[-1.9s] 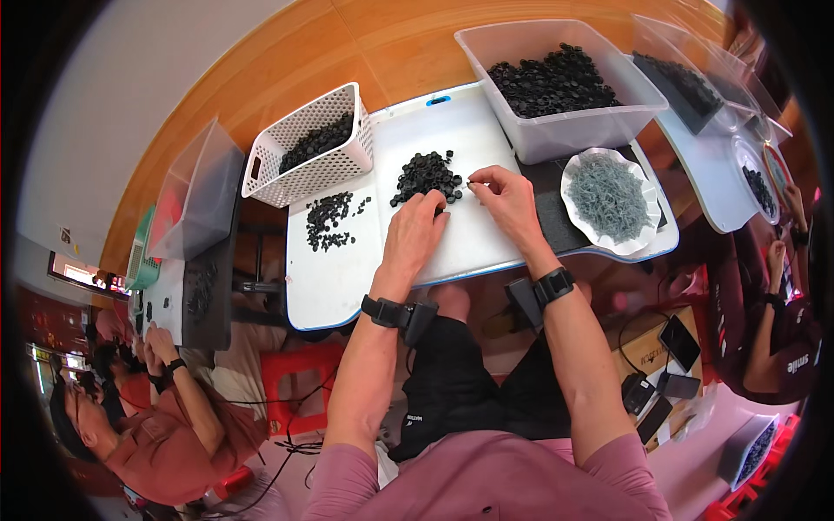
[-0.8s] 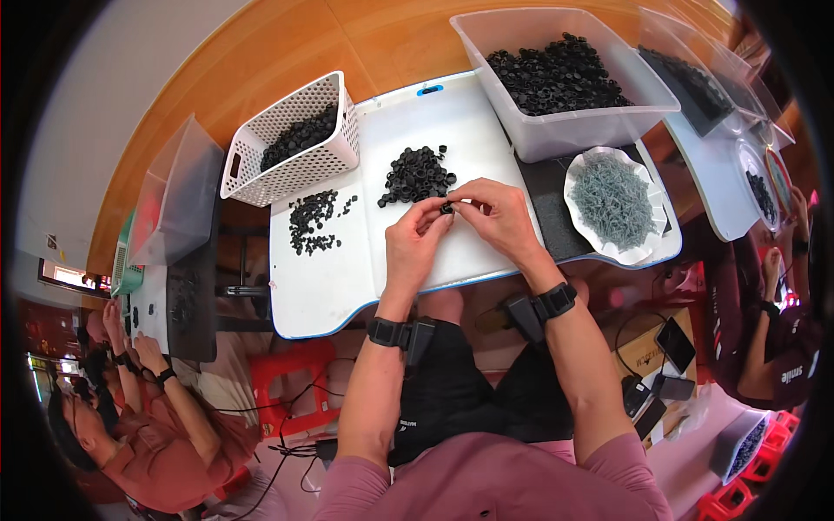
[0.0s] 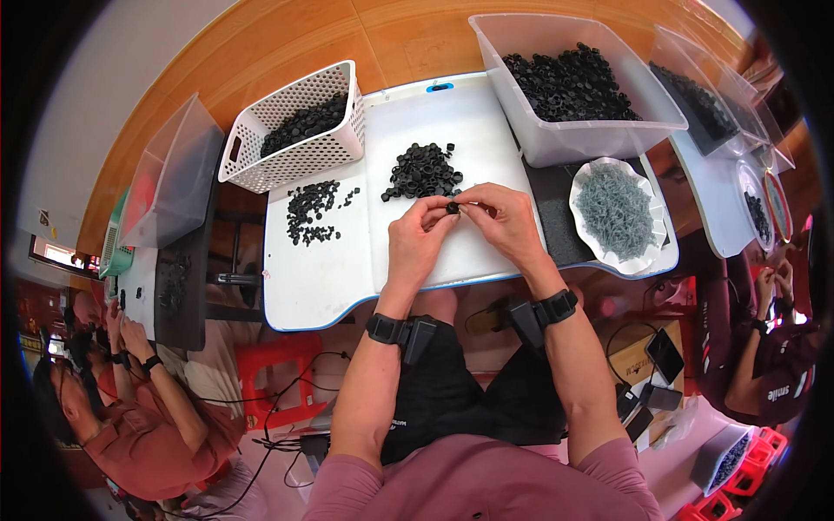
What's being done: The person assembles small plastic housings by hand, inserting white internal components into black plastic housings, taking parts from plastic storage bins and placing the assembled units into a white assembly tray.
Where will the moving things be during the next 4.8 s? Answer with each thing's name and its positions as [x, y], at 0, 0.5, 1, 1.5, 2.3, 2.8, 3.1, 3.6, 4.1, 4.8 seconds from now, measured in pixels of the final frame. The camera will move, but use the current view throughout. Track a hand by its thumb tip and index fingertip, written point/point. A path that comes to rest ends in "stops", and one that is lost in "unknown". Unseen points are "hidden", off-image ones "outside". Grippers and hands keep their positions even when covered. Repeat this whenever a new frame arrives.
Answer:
small black plastic housing: [452, 208] [453, 209] [451, 210] [452, 208] [444, 202] [437, 202] [437, 201] [433, 199] hidden hidden
left hand: [451, 218]/[446, 203] [454, 218]/[449, 201] [455, 218]/[450, 203] [454, 216]/[448, 201] [447, 207]/[447, 198] [442, 207]/[440, 195] [444, 208]/[438, 193] [438, 205]/[435, 191] [340, 110]/[325, 92] [431, 216]/[430, 202]
right hand: [465, 208]/[460, 200] [466, 207]/[459, 199] [464, 210]/[460, 204] [462, 213]/[455, 200] [494, 183]/[493, 175] [481, 194]/[482, 180] [480, 198]/[478, 186] [485, 188]/[483, 180] [487, 176]/[489, 173] [481, 180]/[482, 174]

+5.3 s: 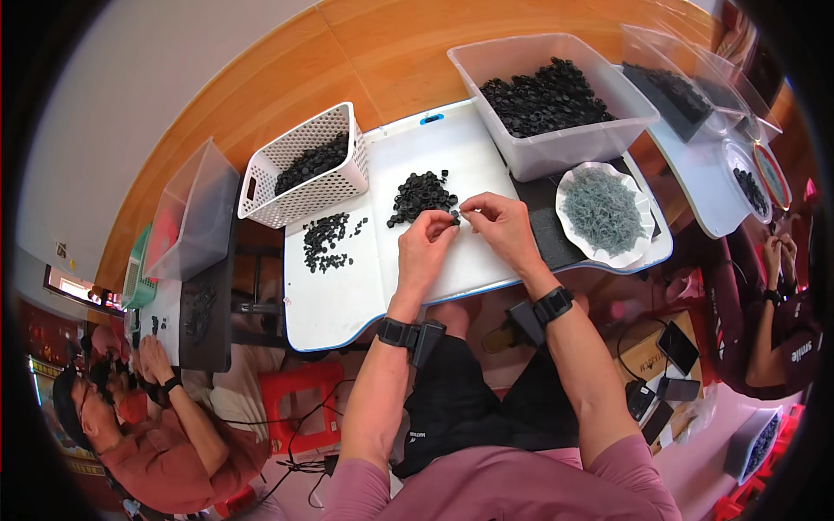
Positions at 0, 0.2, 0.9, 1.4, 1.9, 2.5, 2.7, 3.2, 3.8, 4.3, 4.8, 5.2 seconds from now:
small black plastic housing: [455, 221] [456, 221] [457, 224] [456, 222] [456, 223] [453, 219] [456, 222] [415, 214] hidden hidden hidden hidden
small black plastic housing: hidden hidden hidden hidden hidden hidden hidden hidden [429, 221] [441, 226] [449, 226] [451, 227]
thin translucent plastic insert: [460, 215] [458, 215] [460, 220] [460, 222] [458, 219] [455, 214] [459, 218] [472, 196] [469, 199] [454, 215] [454, 223] [456, 223]
left hand: [454, 228]/[448, 218] [455, 228]/[449, 218] [457, 230]/[454, 217] [456, 229]/[454, 216] [456, 228]/[453, 216] [455, 225]/[449, 215] [456, 227]/[451, 213] [421, 218]/[415, 210] [436, 228]/[422, 223] [447, 232]/[438, 220] [454, 234]/[447, 217] [455, 233]/[445, 219]
right hand: [468, 210]/[465, 205] [465, 215]/[461, 210] [465, 220]/[462, 214] [465, 221]/[462, 215] [462, 219]/[463, 215] [464, 216]/[462, 211] [463, 220]/[458, 213] [479, 200]/[477, 191] [475, 202]/[474, 194] [463, 218]/[461, 208] [460, 225]/[458, 217] [461, 226]/[456, 218]

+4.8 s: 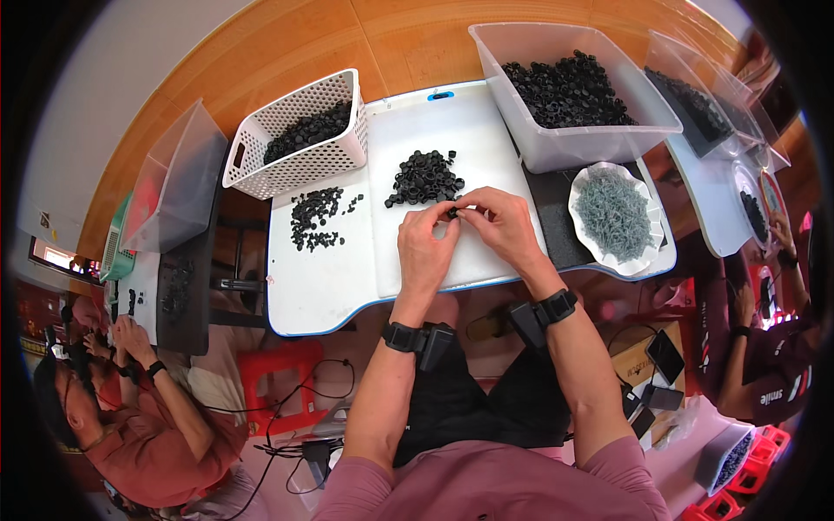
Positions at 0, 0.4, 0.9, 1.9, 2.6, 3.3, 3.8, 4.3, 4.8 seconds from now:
small black plastic housing: hidden hidden hidden hidden hidden hidden hidden [443, 200] [458, 213]
left hand: [456, 221]/[450, 203] [457, 221]/[448, 205] [456, 221]/[448, 208] [456, 221]/[449, 208] [447, 213]/[445, 206] [445, 214]/[443, 198] [349, 125]/[331, 104] [444, 211]/[444, 194] [458, 225]/[451, 207]
right hand: [464, 213]/[463, 204] [465, 213]/[460, 205] [467, 212]/[461, 204] [464, 218]/[456, 208] [490, 190]/[493, 185] [492, 199]/[489, 195] [489, 199]/[490, 191] [485, 200]/[487, 193] [481, 206]/[479, 198]

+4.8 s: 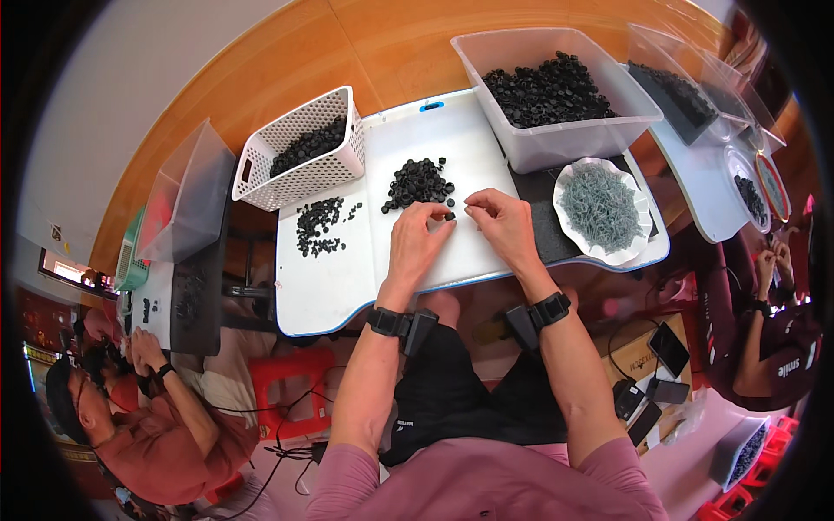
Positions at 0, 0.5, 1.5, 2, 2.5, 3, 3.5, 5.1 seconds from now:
small black plastic housing: hidden hidden hidden [445, 222] [456, 222] [459, 222] [459, 222] [467, 217]
thin translucent plastic insert: [465, 206] [460, 217] [470, 201] [474, 200] [461, 216] [461, 218] [460, 221] [465, 225]
left hand: [450, 228]/[443, 211] [461, 231]/[454, 215] [453, 211]/[447, 197] [452, 227]/[443, 217] [463, 228]/[453, 218] stops

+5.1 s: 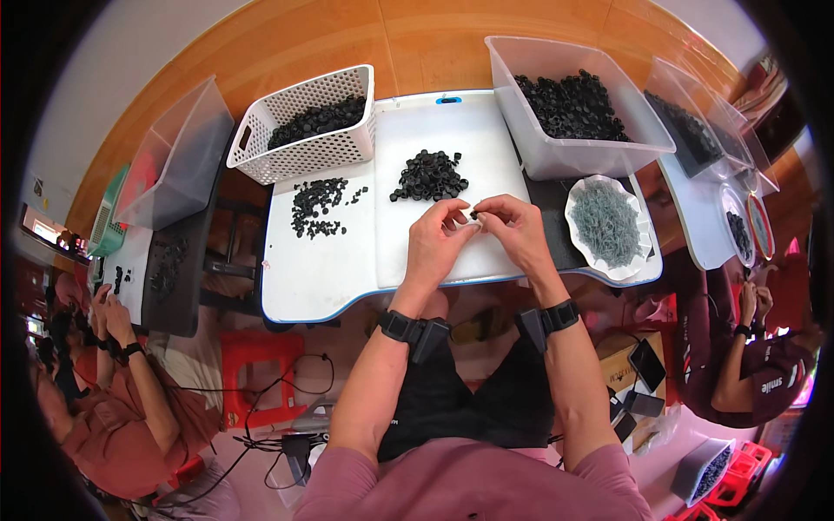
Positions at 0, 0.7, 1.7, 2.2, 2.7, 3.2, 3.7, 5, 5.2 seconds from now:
small black plastic housing: hidden hidden [437, 207] [457, 216] [462, 217] stops
thin translucent plastic insert: [473, 223] [469, 217] [469, 203] [468, 208] [467, 214] [470, 214] [471, 217] hidden hidden
left hand: [472, 225]/[465, 211] [464, 218]/[461, 213] [441, 218]/[429, 202] [462, 226]/[452, 211] [463, 225]/[457, 210] [465, 226]/[459, 207] [466, 226]/[461, 208] stops

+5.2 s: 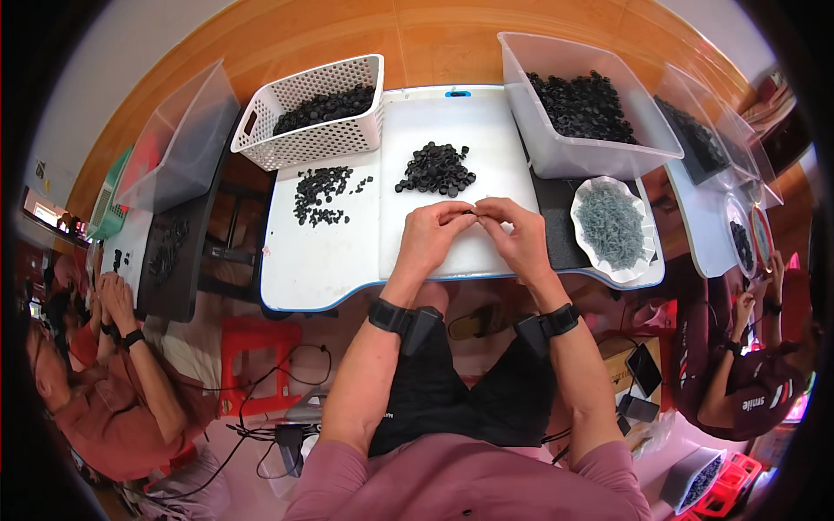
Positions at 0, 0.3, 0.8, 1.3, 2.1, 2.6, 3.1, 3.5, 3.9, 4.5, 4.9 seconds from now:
small black plastic housing: [473, 212] [470, 215] [468, 217] [469, 217] [428, 180] hidden hidden hidden hidden hidden hidden
small black plastic housing: hidden hidden hidden hidden hidden hidden hidden hidden [453, 186] [464, 195] [466, 205]
left hand: [469, 219]/[468, 210] [472, 223]/[469, 211] [473, 224]/[470, 213] [474, 225]/[470, 212] [438, 187]/[433, 174] [438, 195]/[443, 182] [443, 201]/[447, 190] [455, 194]/[449, 181] [456, 192]/[454, 181] [469, 202]/[462, 191] [466, 213]/[462, 202]
right hand: [479, 217]/[478, 205] [480, 216]/[481, 209] [497, 204]/[497, 199] [502, 201]/[501, 195] [508, 202]/[508, 197] [503, 191]/[502, 187] [502, 193]/[500, 188] [506, 191]/[503, 187] [503, 191]/[502, 187] [496, 195]/[495, 189] [488, 204]/[485, 197]

